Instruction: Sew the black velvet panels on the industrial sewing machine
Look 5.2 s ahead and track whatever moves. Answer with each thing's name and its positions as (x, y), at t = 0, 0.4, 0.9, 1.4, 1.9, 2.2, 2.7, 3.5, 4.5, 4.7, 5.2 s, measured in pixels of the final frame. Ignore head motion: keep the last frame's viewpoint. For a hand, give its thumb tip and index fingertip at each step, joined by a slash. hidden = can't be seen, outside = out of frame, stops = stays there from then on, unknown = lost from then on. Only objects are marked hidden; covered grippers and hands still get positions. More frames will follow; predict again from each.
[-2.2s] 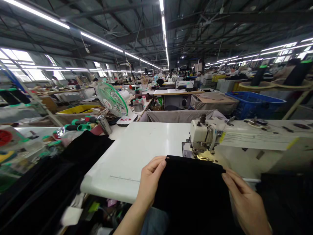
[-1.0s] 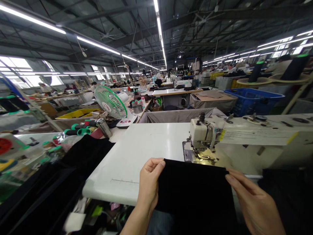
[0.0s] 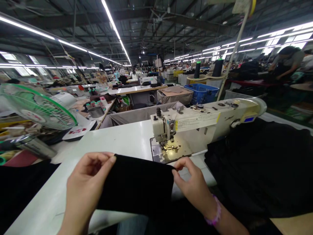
black velvet panel: (138, 185) (146, 188) (152, 182) (150, 178) (146, 167) (146, 156) (143, 142) (135, 139) (131, 145) (137, 171) (136, 176)
left hand: (117, 157)/(109, 160) (155, 152)/(156, 152) (159, 150)/(159, 148) (159, 148)/(159, 143) (162, 193)/(172, 183) (161, 175)/(169, 170) (157, 156)/(164, 153) (148, 149)/(151, 143) (154, 152)/(152, 142) (150, 148)/(150, 143) (143, 147)/(144, 148)
right hand: (175, 172)/(176, 171) (176, 200)/(169, 201) (181, 195)/(173, 196) (180, 192)/(171, 193) (176, 184)/(168, 183) (171, 172)/(166, 171) (177, 168)/(172, 161) unknown

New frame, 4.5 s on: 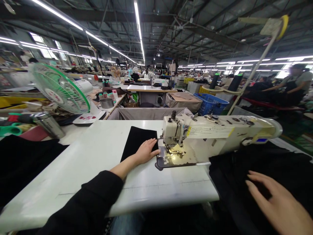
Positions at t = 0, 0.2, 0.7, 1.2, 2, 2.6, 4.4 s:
black velvet panel: (138, 141) (140, 167) (139, 172) (137, 177) (139, 171) (136, 157) hidden
left hand: (160, 152)/(158, 142) (156, 147)/(156, 143) (149, 145)/(150, 146) (149, 146)/(148, 147) (148, 137)/(147, 140) (135, 179)/(148, 168) (296, 231)/(264, 166)
right hand: (241, 183)/(240, 177) (190, 176)/(186, 173) (162, 158)/(160, 153) (159, 170)/(160, 176) (161, 174)/(165, 184) (215, 175)/(210, 175) outside

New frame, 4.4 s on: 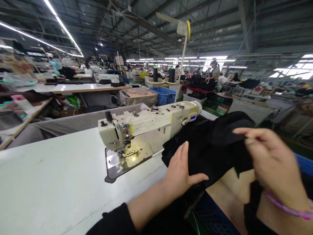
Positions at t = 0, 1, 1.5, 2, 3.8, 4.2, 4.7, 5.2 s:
black velvet panel: (220, 144) (103, 221) (83, 139) (91, 228) (93, 223) (95, 223) (89, 229) (89, 229)
left hand: (207, 179)/(189, 141) (77, 177)/(82, 172) unknown
right hand: (237, 143)/(235, 148) (117, 171)/(121, 168) (145, 134)/(154, 130) (132, 205)/(133, 213) (133, 175)/(138, 168) (135, 176)/(140, 169) (130, 171)/(133, 170) (129, 172)/(134, 170)

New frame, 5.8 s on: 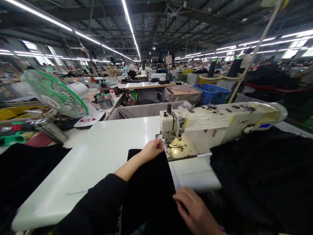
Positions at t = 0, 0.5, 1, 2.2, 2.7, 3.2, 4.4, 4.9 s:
black velvet panel: (151, 184) (156, 175) (154, 172) (148, 134) (144, 132) (136, 143) (142, 141) (142, 141)
black velvet panel: hidden hidden hidden hidden hidden hidden (190, 191) (177, 192)
left hand: (161, 150)/(161, 149) (165, 145)/(165, 143) (164, 145)/(165, 141) (164, 147)/(169, 149) (160, 143)/(160, 136) (156, 149)/(158, 145) (171, 151)/(171, 154) unknown
right hand: (181, 201)/(173, 200) (183, 191)/(176, 190) (183, 190)/(174, 189) (178, 156)/(174, 151) (253, 181)/(256, 181) (257, 181)/(262, 188) (201, 212)/(188, 184) unknown

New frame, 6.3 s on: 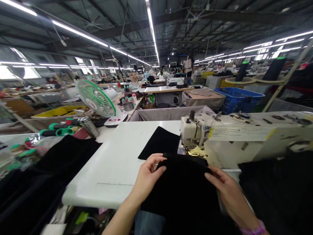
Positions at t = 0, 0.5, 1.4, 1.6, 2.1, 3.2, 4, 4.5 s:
black velvet panel: (183, 189) (183, 188) (184, 193) (185, 191) (185, 193) (173, 189) (172, 171) (170, 155)
left hand: (165, 167)/(166, 162) (159, 162)/(162, 160) (159, 163)/(153, 163) (160, 163)/(150, 162) (158, 165)/(147, 167) (183, 154)/(182, 153) (190, 176)/(193, 175) (186, 177)/(196, 176)
right hand: (205, 172)/(202, 168) (214, 171)/(211, 166) (215, 171)/(216, 167) (214, 169)/(213, 166) (213, 166)/(215, 167) (209, 214)/(198, 208) (205, 203)/(195, 199) (196, 177)/(190, 174)

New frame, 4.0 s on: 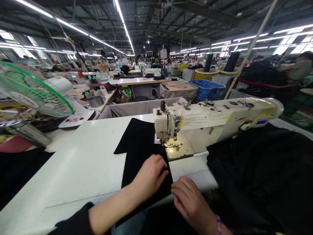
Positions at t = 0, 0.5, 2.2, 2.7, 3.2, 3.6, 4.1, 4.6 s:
black velvet panel: (146, 171) (144, 154) (119, 152) (120, 158) (137, 181) (132, 179) (129, 177) (130, 179)
left hand: (165, 171)/(167, 169) (161, 173)/(171, 169) (149, 164)/(154, 162) (141, 169)/(141, 174) (154, 155)/(157, 153) (147, 150)/(149, 149) (119, 157)/(114, 162) (111, 160)/(108, 161)
right hand: (178, 194)/(169, 194) (171, 171)/(165, 169) unknown

